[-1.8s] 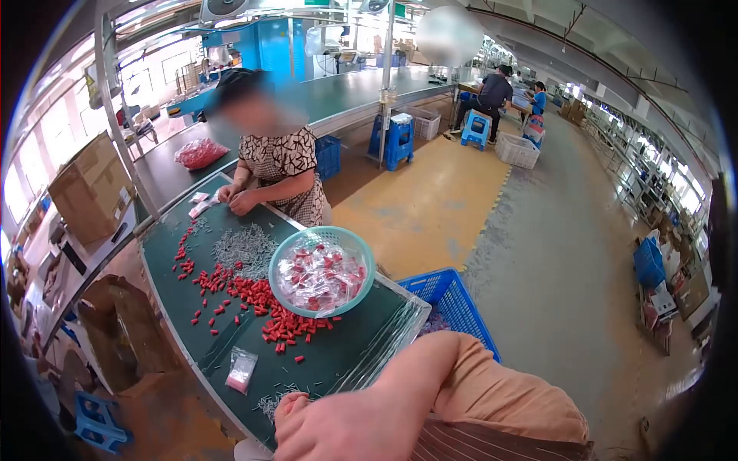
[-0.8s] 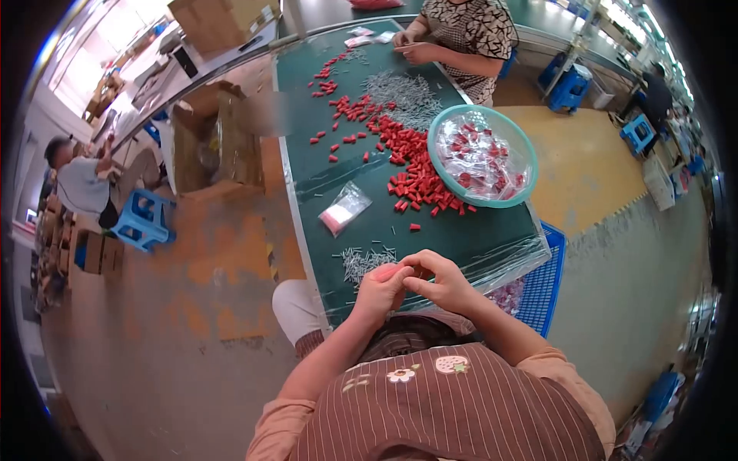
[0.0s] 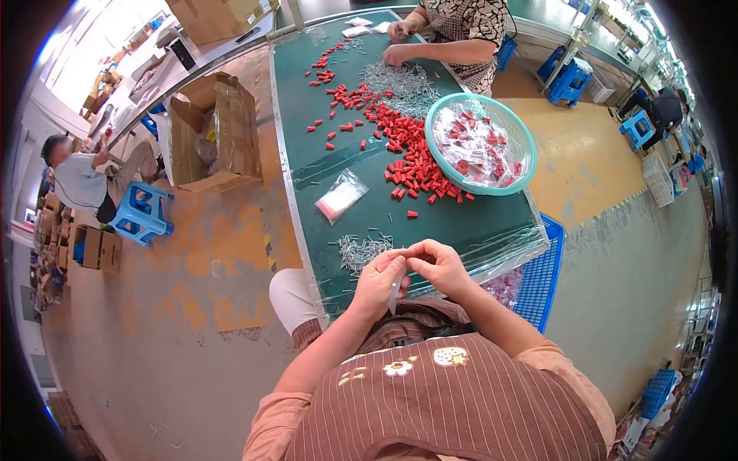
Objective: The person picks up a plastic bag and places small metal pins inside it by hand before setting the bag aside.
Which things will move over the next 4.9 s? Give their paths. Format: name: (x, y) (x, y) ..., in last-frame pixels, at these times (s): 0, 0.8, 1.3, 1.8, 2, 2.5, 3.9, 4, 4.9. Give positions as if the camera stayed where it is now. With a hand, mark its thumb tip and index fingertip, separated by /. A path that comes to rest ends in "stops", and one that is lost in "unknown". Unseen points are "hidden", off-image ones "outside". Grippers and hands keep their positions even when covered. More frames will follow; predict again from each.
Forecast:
stack of small clear zip bags: (394, 277) (390, 264) (382, 260) (383, 261) (383, 262) (387, 267) (359, 270) (359, 270) (375, 251)
small clear zip bag: hidden hidden (413, 267) (413, 261) (406, 255) (404, 256) (380, 264) (380, 264) (386, 256)
left hand: (401, 257)/(409, 254) (404, 259)/(406, 260) (401, 262)/(400, 261) (403, 265)/(401, 267) (403, 262)/(400, 265) (405, 264)/(402, 269) (367, 271)/(364, 269) (369, 272)/(366, 270) (382, 255)/(379, 254)
right hand: (408, 263)/(407, 260) (410, 256)/(409, 256) (416, 261)/(417, 257) (415, 243)/(415, 238) (416, 252)/(418, 247) (410, 260)/(415, 260) (392, 238)/(392, 235) (394, 238)/(395, 235) (386, 260)/(386, 253)

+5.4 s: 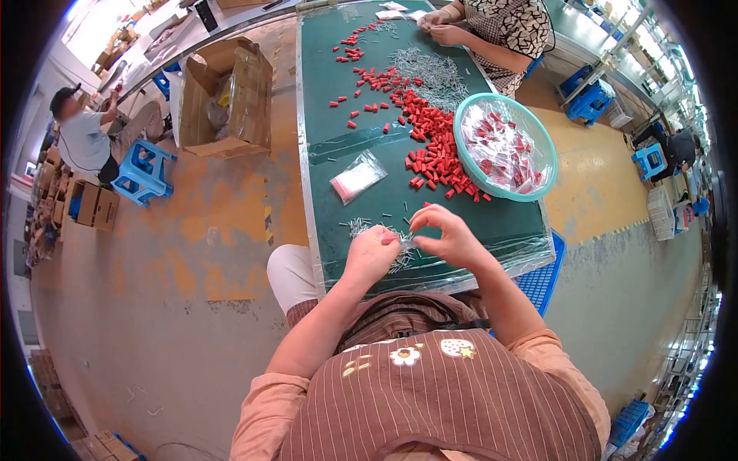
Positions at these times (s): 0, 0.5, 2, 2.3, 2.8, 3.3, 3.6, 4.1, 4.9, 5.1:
stack of small clear zip bags: (389, 237) (363, 232) (385, 230) (386, 231) (387, 232) (391, 236) (392, 237) (397, 240) (410, 250) (405, 246)
small clear zip bag: (407, 245) (387, 237) (400, 236) (404, 237) (407, 238) (420, 243) (421, 241) (423, 242) hidden hidden
small red plastic caps: hidden (431, 185) (407, 227) (407, 234) (409, 235) (420, 246) (421, 242) (424, 242) hidden hidden
left hand: (396, 243)/(391, 240) (378, 236)/(376, 241) (396, 232)/(392, 232) (395, 233)/(391, 233) (397, 234)/(394, 236) (412, 236)/(409, 236) (416, 234)/(414, 235) (422, 237)/(422, 236) (425, 248)/(427, 240) (425, 247)/(423, 249)
right hand: (419, 242)/(416, 231) (427, 210)/(425, 205) (402, 239)/(399, 229) (414, 235)/(408, 229) (417, 237)/(414, 231) (433, 234)/(430, 230) (434, 232)/(432, 222) (429, 239)/(428, 230) (522, 255)/(521, 244) (461, 254)/(458, 245)

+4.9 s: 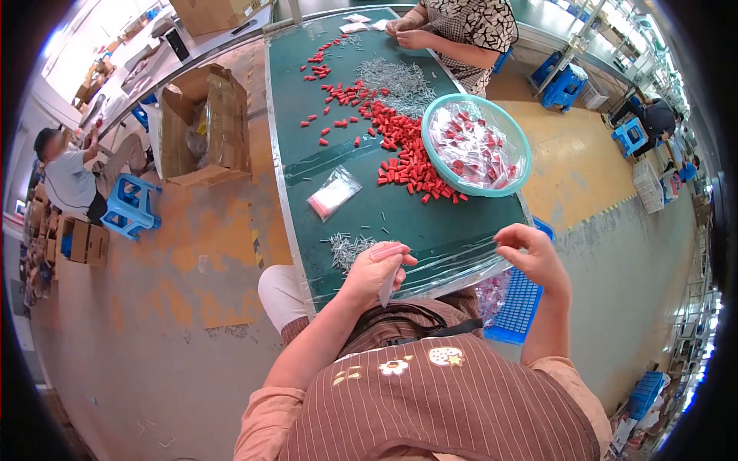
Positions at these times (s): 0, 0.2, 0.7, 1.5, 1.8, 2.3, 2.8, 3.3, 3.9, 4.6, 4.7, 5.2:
small clear zip bag: hidden hidden hidden (406, 256) (405, 260) (412, 266) (407, 260) (397, 253) stops
left hand: (402, 255)/(404, 247) (402, 255)/(401, 257) (412, 261)/(408, 263) (396, 258)/(397, 254) (398, 261)/(397, 261) stops
right hand: (500, 250)/(498, 239) (438, 257)/(435, 248) (413, 254)/(412, 255) (412, 258)/(412, 254) (412, 258)/(412, 254) (409, 253)/(409, 250) (411, 251)/(410, 250) (403, 259)/(405, 256) stops

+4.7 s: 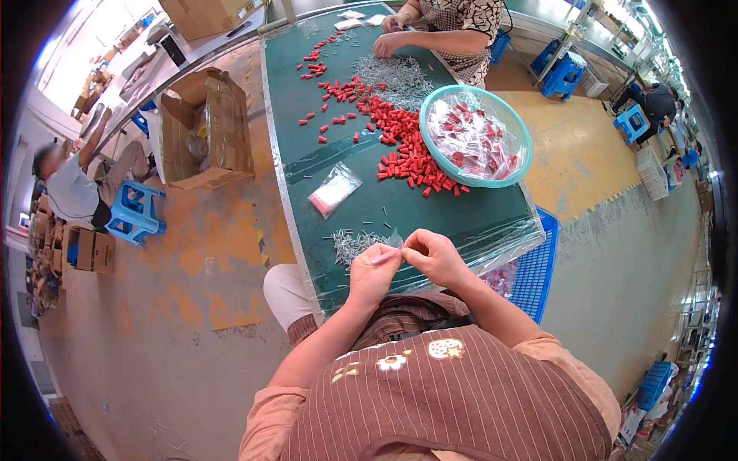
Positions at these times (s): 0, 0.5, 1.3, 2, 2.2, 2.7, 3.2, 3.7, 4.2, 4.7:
stack of small clear zip bags: (382, 257) (383, 259) (366, 260) (347, 273) (350, 277) (359, 277) (379, 273) (404, 274) (388, 267) (382, 272)
small clear zip bag: (394, 241) (395, 245) (381, 254) (363, 261) (367, 262) (376, 265) (389, 268) (410, 272) (408, 265) (402, 270)
pinch of small metal pins: hidden hidden hidden (390, 246) (394, 244) (392, 244) (388, 266) (398, 265) (408, 264) hidden
left hand: (402, 252)/(398, 256) (400, 254)/(397, 260) (379, 253)/(381, 257) (359, 263)/(360, 266) (362, 267)/(363, 270) (370, 270)/(369, 274) (389, 269)/(387, 275) (410, 270)/(402, 274) (401, 266)/(404, 271) (386, 269)/(385, 273)
right hand: (406, 252)/(408, 251) (406, 252)/(412, 251) (413, 261)/(416, 256) (395, 248)/(399, 245) (396, 243)/(398, 244) (396, 245)/(393, 244) (400, 269)/(400, 267) (421, 269)/(419, 268) (420, 252)/(405, 242) (416, 263)/(412, 260)

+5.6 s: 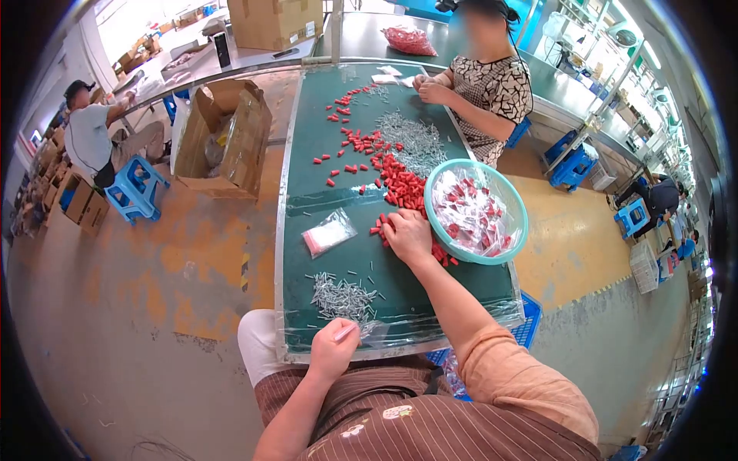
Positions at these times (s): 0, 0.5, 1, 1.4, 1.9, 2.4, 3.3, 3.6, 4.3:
stack of small clear zip bags: (344, 333) (339, 335) (337, 334) (332, 329) (326, 321) (323, 322) (310, 330) (316, 328) (333, 322)
small clear zip bag: (366, 330) (358, 322) (357, 323) (356, 322) (347, 314) (349, 319) (332, 331) (341, 325) (349, 318)
heap of red plastic caps: (406, 212) (398, 208) (397, 228) (394, 263) stops
left hand: (357, 330)/(356, 333) (346, 329)/(345, 326) (346, 329)/(343, 325) (342, 325)/(341, 324) (335, 319)/(335, 323) (339, 320)/(341, 325) (319, 331)/(325, 334) (330, 327)/(334, 333) (342, 322)/(340, 324)
right hand: (386, 226)/(392, 222) (387, 193)/(391, 179) (389, 216)/(390, 211) (402, 234)/(400, 228) (404, 278)/(402, 266) (365, 321)/(360, 317) (388, 294)/(389, 290) (374, 297)/(375, 292) (386, 302)/(383, 296)

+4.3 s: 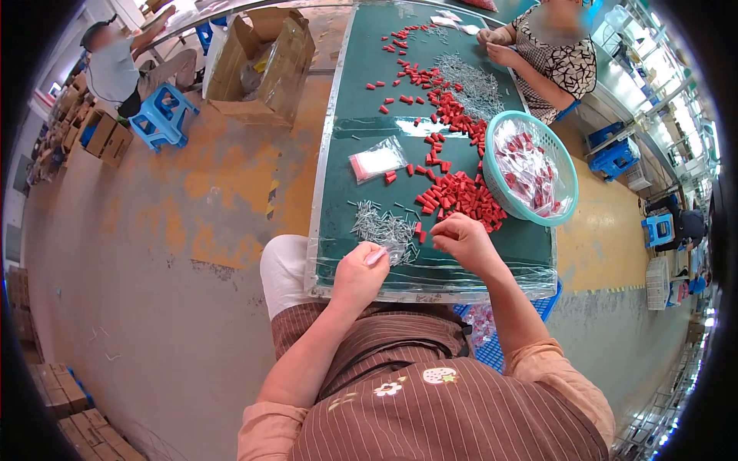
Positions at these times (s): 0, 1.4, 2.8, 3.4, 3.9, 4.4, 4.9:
stack of small clear zip bags: (375, 256) (401, 257) (391, 265) (389, 262) (400, 266) stops
small clear zip bag: (393, 254) (414, 256) (423, 267) (423, 262) (427, 266) (505, 345) hidden
small red plastic caps: (436, 240) (416, 255) (426, 271) (424, 261) (427, 265) (506, 345) hidden
left hand: (385, 256)/(382, 259) (410, 256)/(407, 263) (412, 268)/(409, 266) (413, 259)/(414, 258) (422, 261)/(421, 259) (413, 266)/(421, 247) (417, 265)/(415, 267)
right hand: (434, 242)/(433, 235) (421, 256)/(420, 250) (433, 263)/(433, 256) (435, 258)/(433, 237) (430, 265)/(434, 248) (502, 302)/(499, 289) (421, 260)/(422, 255)

